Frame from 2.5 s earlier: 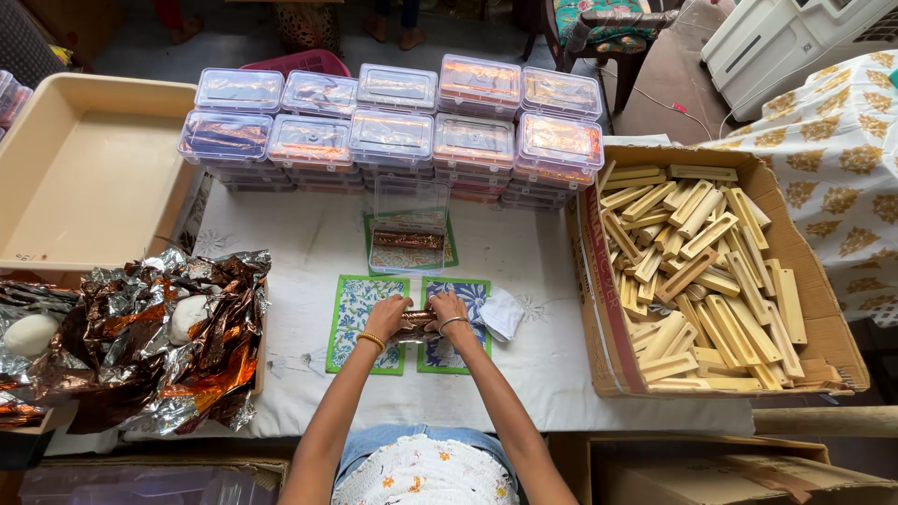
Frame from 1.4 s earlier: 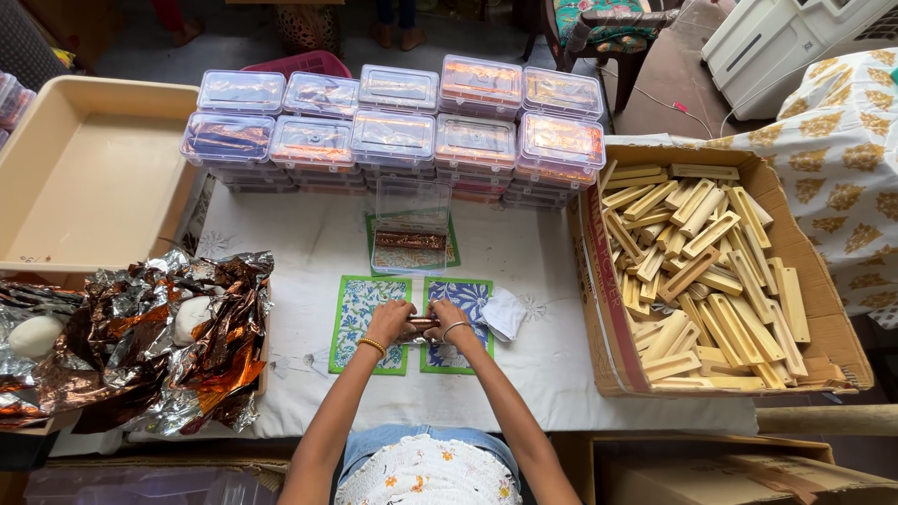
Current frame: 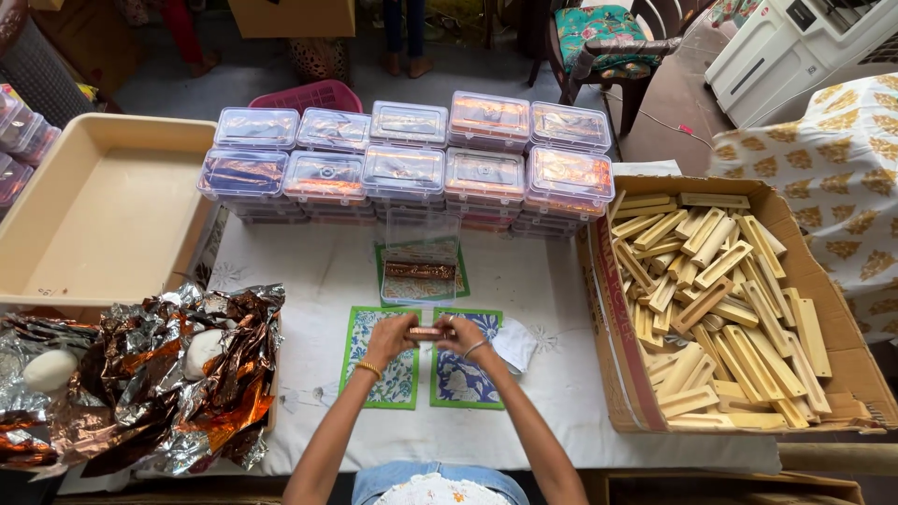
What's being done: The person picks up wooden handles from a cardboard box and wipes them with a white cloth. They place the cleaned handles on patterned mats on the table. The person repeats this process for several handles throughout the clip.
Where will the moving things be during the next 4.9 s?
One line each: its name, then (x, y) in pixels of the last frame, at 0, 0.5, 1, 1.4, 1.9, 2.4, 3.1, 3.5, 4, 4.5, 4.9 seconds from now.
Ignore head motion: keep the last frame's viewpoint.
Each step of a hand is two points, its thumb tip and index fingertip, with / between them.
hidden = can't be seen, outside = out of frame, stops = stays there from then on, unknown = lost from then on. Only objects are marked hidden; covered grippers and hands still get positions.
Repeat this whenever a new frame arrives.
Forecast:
copper foil-wrapped bundle: (427, 334) (433, 283) (430, 289) (432, 292) (433, 300) hidden hidden hidden hidden hidden hidden
clear plastic box with hinged lid: (420, 278) (420, 278) (420, 278) (420, 278) (425, 288) (422, 285) (422, 278) (420, 281) (419, 292) (430, 219) (481, 165)
left hand: (419, 343)/(415, 326) (419, 295)/(413, 271) (415, 299)/(414, 277) (421, 295)/(413, 281) (414, 304)/(413, 293) (422, 316)/(418, 303) (416, 315)/(402, 275) (417, 302)/(391, 275) (397, 294)/(395, 301) (387, 219)/(392, 218) (459, 163)/(440, 158)
right hand: (434, 348)/(434, 325) (444, 290)/(452, 275) (445, 305)/(450, 288) (448, 302)/(455, 285) (440, 270)/(477, 239) (442, 314)/(447, 273) (445, 323)/(443, 277) (433, 322)/(443, 275) (440, 313)/(449, 286) (450, 320)/(449, 315) (453, 318)/(451, 313)

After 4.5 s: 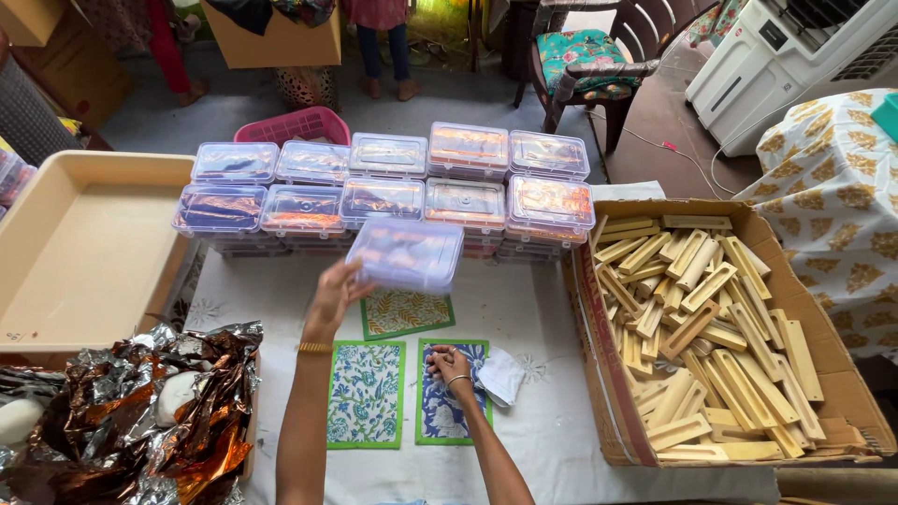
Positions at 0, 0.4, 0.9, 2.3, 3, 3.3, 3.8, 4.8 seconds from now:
clear plastic box with hinged lid: (406, 255) (458, 195) (475, 194) stops
left hand: (358, 261)/(365, 257) (434, 197)/(415, 191) (454, 209)/(424, 195) (349, 442)/(340, 425) (425, 400)/(412, 375) (423, 398)/(411, 374) stops
right hand: (433, 353)/(432, 348) (436, 351)/(434, 346) (437, 352)/(436, 348) (618, 348)/(643, 339) (647, 338)/(663, 339) (689, 323)/(695, 324) (620, 358)/(651, 355) (634, 336)/(642, 311)

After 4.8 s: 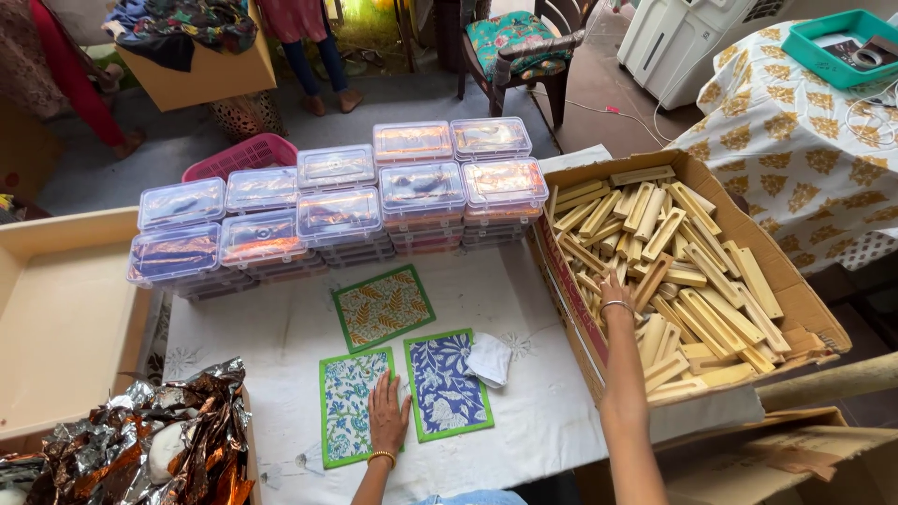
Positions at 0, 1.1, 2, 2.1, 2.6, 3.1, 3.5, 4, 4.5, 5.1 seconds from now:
white cloth: (488, 361) (488, 361) (488, 361) (488, 361) (488, 361) (488, 361) (488, 361) (488, 361) (494, 367) (458, 339)
grooved wooden handle: (612, 281) (551, 298) (402, 379) (405, 379) (409, 378) (409, 376) (409, 376) (408, 387) (408, 376) (431, 368)
grooved wooden handle: (620, 271) (547, 243) (442, 379) (433, 381) (413, 403) (411, 399) (408, 400) (433, 383) (446, 372) (446, 372)
left hand: (411, 395)/(397, 374) (406, 389)/(395, 373) (404, 391)/(408, 386) (399, 392)/(411, 384) (416, 401)/(406, 379) (419, 401)/(406, 379) (419, 402)/(406, 380) (409, 406)/(404, 389) (408, 398)/(403, 383) (426, 387)/(422, 374)
right hand: (606, 301)/(609, 276) (574, 297)/(580, 293) (437, 358)/(450, 337) (437, 356)/(443, 340) (420, 387)/(418, 370) (417, 384)/(418, 368) (414, 385)/(417, 370) (438, 366)/(446, 354) (482, 370)/(491, 343) (462, 348)/(473, 332)

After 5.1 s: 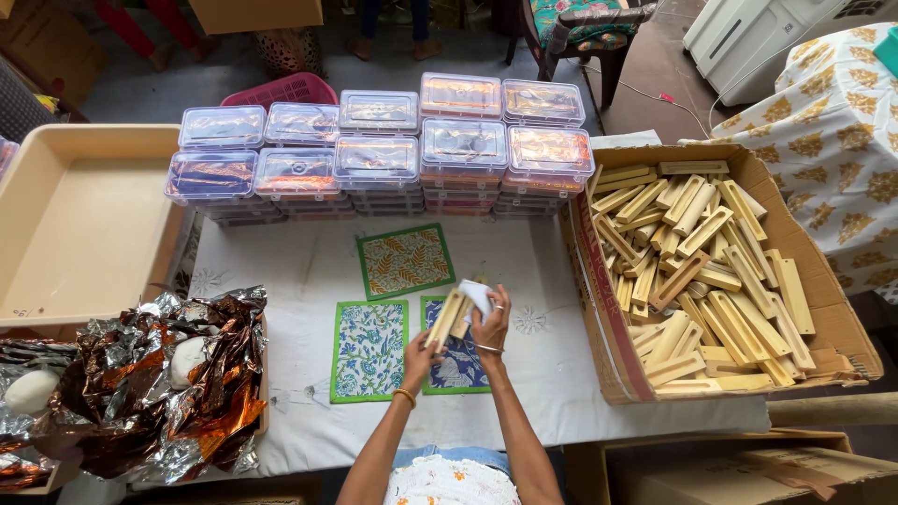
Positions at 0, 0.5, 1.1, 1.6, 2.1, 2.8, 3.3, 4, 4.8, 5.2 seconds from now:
white cloth: (476, 296) (417, 327) (422, 318) (443, 319) (414, 332) (443, 320) (434, 318) (414, 330) (421, 327) (444, 311)
grooved wooden handle: (443, 321) (424, 320) stops
left hand: (437, 337)/(434, 326) (414, 344)/(408, 331) (406, 338)/(409, 328) (402, 338)/(402, 330) (394, 337)/(397, 328) (399, 338)/(403, 329) (394, 337)/(399, 328) (395, 337)/(398, 328) (398, 336)/(401, 327) (401, 334)/(404, 326)
right hand: (479, 304)/(491, 291) (430, 334)/(420, 318) (431, 322)/(429, 309) (448, 321)/(443, 310) (418, 340)/(410, 331) (448, 326)/(440, 319) (436, 329)/(428, 327) (416, 339)/(408, 334) (423, 336)/(411, 328) (450, 317)/(440, 311)

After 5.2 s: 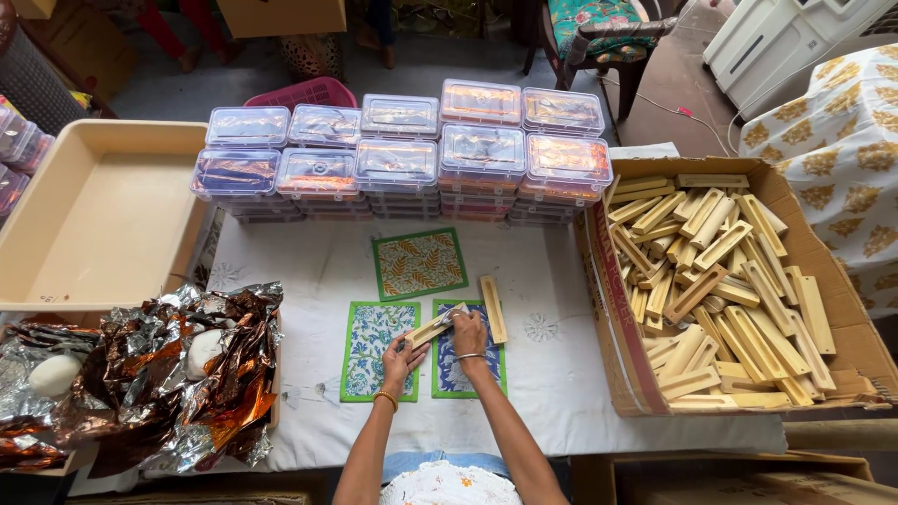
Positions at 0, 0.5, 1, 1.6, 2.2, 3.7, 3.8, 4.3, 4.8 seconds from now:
white cloth: (453, 316) (436, 333) (420, 336) (460, 302) (422, 336) (409, 338) (410, 339) (451, 315) (413, 343)
left hand: (410, 337)/(413, 330) (411, 339)/(414, 332) (407, 339)/(410, 332) (410, 340)/(413, 333) (406, 339)/(416, 335) (389, 335)/(411, 334) (389, 334)/(413, 336) (394, 335)/(417, 338) (386, 333)/(412, 337)
right hand: (459, 322)/(449, 315) (436, 333)/(432, 328) (427, 340)/(419, 336) (468, 306)/(468, 300) (431, 354)/(409, 330) (405, 357)/(408, 329) (410, 356)/(404, 332) (435, 335)/(446, 307) (415, 357)/(397, 338)

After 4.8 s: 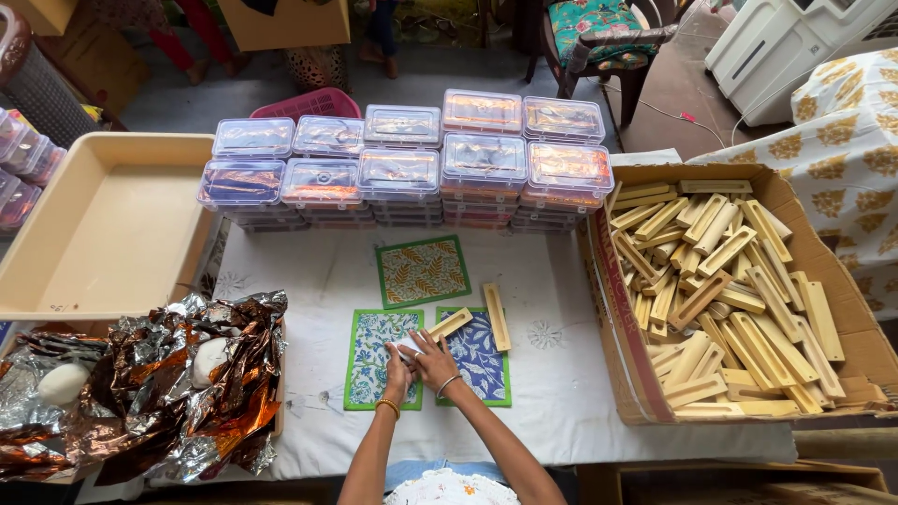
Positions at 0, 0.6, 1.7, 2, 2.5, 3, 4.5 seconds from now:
white cloth: (413, 349) (453, 318) (411, 344) (447, 327) (413, 350) (445, 325) (442, 333)
left hand: (386, 339)/(412, 342) (391, 340)/(416, 343) (395, 342)/(410, 341) (396, 342)/(419, 345) (395, 343)/(411, 342) (406, 341)/(419, 344) (411, 347)/(414, 338)
right hand: (415, 363)/(397, 344) (452, 326)/(453, 306) (416, 356)/(410, 330) (441, 337)/(438, 312) (415, 361)/(404, 337) (448, 330)/(443, 307) (433, 344)/(441, 322)

